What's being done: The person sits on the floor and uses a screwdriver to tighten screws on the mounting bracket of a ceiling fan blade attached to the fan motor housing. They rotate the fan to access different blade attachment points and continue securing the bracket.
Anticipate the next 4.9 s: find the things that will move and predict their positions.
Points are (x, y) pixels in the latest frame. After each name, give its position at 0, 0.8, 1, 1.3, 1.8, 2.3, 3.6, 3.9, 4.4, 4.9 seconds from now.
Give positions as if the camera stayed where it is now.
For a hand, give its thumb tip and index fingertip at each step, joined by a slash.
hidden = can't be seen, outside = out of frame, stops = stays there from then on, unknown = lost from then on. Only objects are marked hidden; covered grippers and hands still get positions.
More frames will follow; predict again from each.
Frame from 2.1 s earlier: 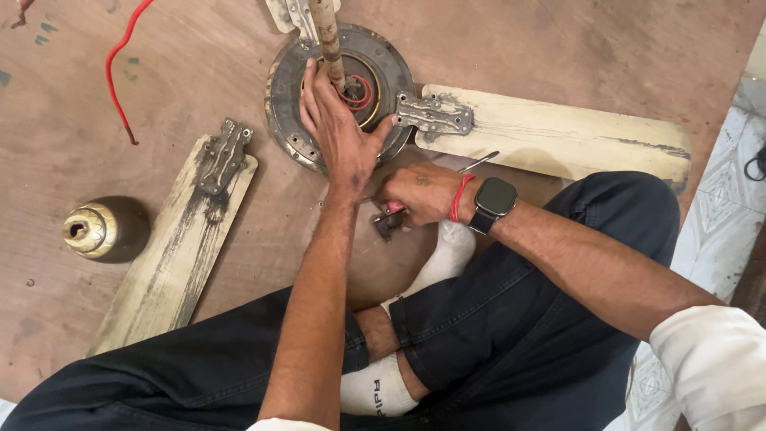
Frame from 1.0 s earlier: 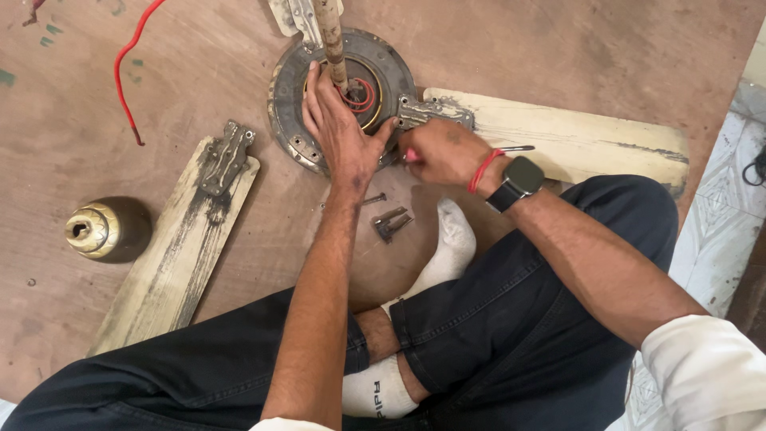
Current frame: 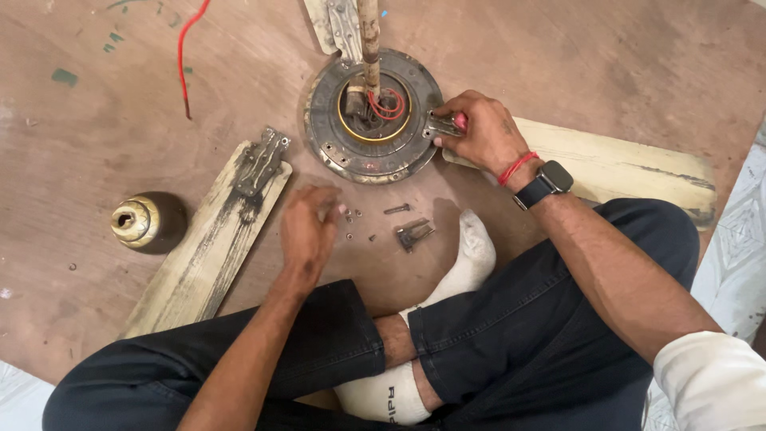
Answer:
red-handled screwdriver: (464, 123) (447, 150) (434, 159) (457, 147) (488, 105) (468, 106) (454, 119) stops
small metal screw: hidden (344, 207) (391, 182) (403, 170) (451, 98) (434, 110) hidden hidden hidden hidden
left hand: (338, 208)/(337, 193) (364, 201)/(365, 188) (389, 190)/(387, 177) (404, 181)/(395, 160) (428, 180)/(430, 133) (428, 182)/(427, 137) (420, 185)/(423, 136) (408, 183)/(412, 138) stops
right hand: (437, 143)/(436, 113) (412, 165)/(409, 150) (400, 181)/(394, 176) (411, 166)/(403, 157) (455, 100)/(452, 99) (439, 116)/(438, 107) (438, 131)/(441, 122) stops

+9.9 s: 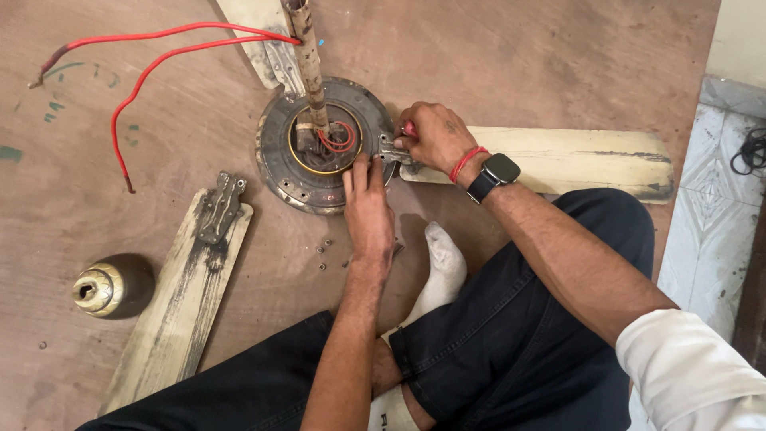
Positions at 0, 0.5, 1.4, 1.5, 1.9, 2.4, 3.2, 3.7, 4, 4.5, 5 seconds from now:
red-handled screwdriver: (409, 129) (409, 129) (408, 136) (406, 139) (423, 146) stops
left hand: (375, 196)/(376, 157) (375, 196)/(375, 157) (375, 197)/(375, 159) (377, 193)/(375, 158) (378, 194)/(376, 156) (375, 198)/(376, 156) (375, 197)/(375, 154) (377, 194)/(376, 156) (379, 190)/(374, 151) (371, 184)/(372, 142) (381, 185)/(375, 139)
right hand: (399, 145)/(401, 135) (398, 145)/(401, 135) (398, 141)/(381, 132) (390, 150)/(380, 135) (390, 157)/(385, 144) (391, 159)/(387, 148) (397, 155)/(386, 149) (389, 160)/(390, 149) stops

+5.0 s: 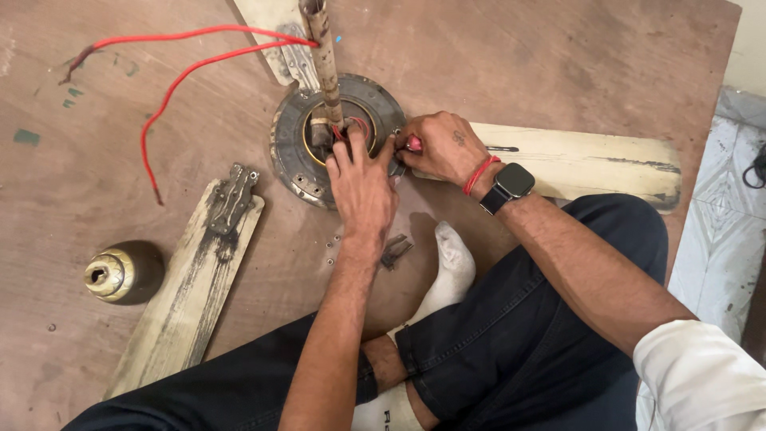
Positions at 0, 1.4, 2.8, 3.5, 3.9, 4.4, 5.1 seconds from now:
red-handled screwdriver: (439, 146) (450, 106) (414, 117) (406, 117) stops
right hand: (404, 155)/(401, 143) (445, 59)/(440, 70) (415, 94)/(413, 86) (413, 99)/(407, 73) (399, 113)/(399, 85) (401, 111)/(401, 84) (398, 117)/(398, 90)

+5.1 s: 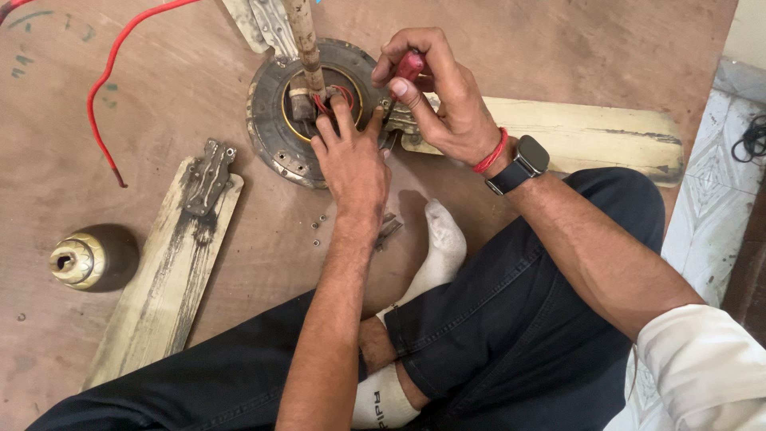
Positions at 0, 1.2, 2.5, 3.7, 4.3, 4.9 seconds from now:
right hand: (390, 82)/(390, 50) (406, 81)/(397, 27) (400, 77)/(412, 61) (406, 74)/(403, 59) (403, 76)/(402, 58) (399, 79)/(410, 62)

